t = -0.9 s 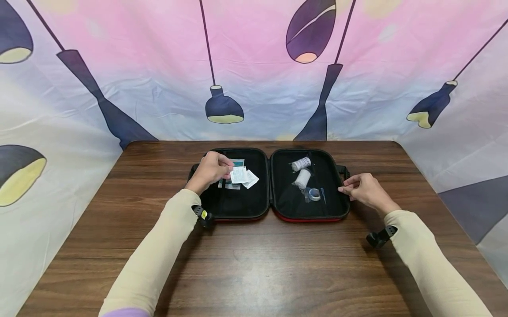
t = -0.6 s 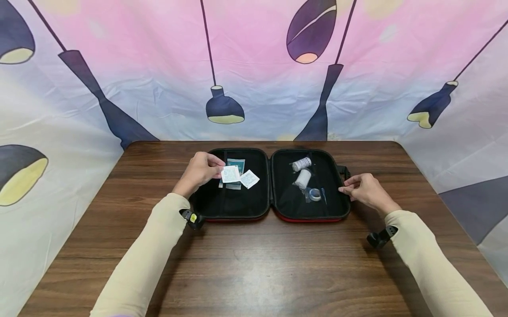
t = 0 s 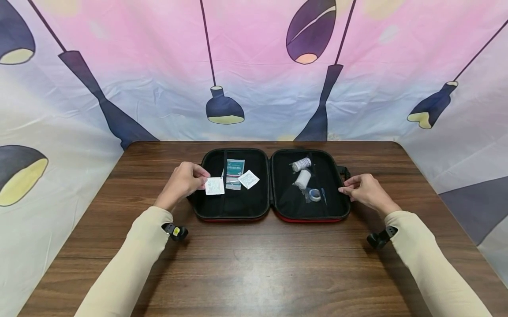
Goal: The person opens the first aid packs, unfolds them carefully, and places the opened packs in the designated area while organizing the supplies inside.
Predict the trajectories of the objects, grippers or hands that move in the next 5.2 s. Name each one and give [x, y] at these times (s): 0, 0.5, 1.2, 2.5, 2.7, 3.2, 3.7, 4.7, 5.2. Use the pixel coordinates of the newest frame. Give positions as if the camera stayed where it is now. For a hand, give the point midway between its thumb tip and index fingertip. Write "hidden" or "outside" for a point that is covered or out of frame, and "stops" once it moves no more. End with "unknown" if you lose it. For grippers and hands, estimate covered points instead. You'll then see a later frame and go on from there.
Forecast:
white square wipe packet: [214, 186] [213, 189] [222, 192] [228, 195] stops
left hand: [200, 179] [198, 182] [207, 184] [225, 175] [229, 177] [234, 182] [235, 181] [243, 182] [240, 175]

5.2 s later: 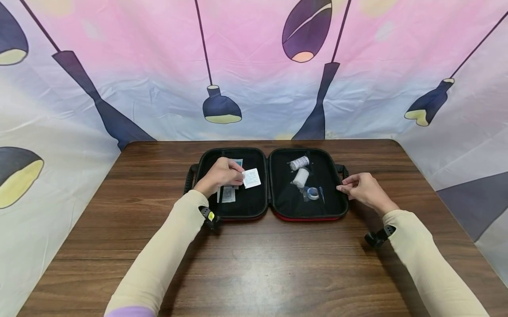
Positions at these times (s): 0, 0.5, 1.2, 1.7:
white square wipe packet: [251, 178] [232, 177] [210, 189] [207, 197]
left hand: [237, 175] [218, 173] [196, 184] [193, 190]

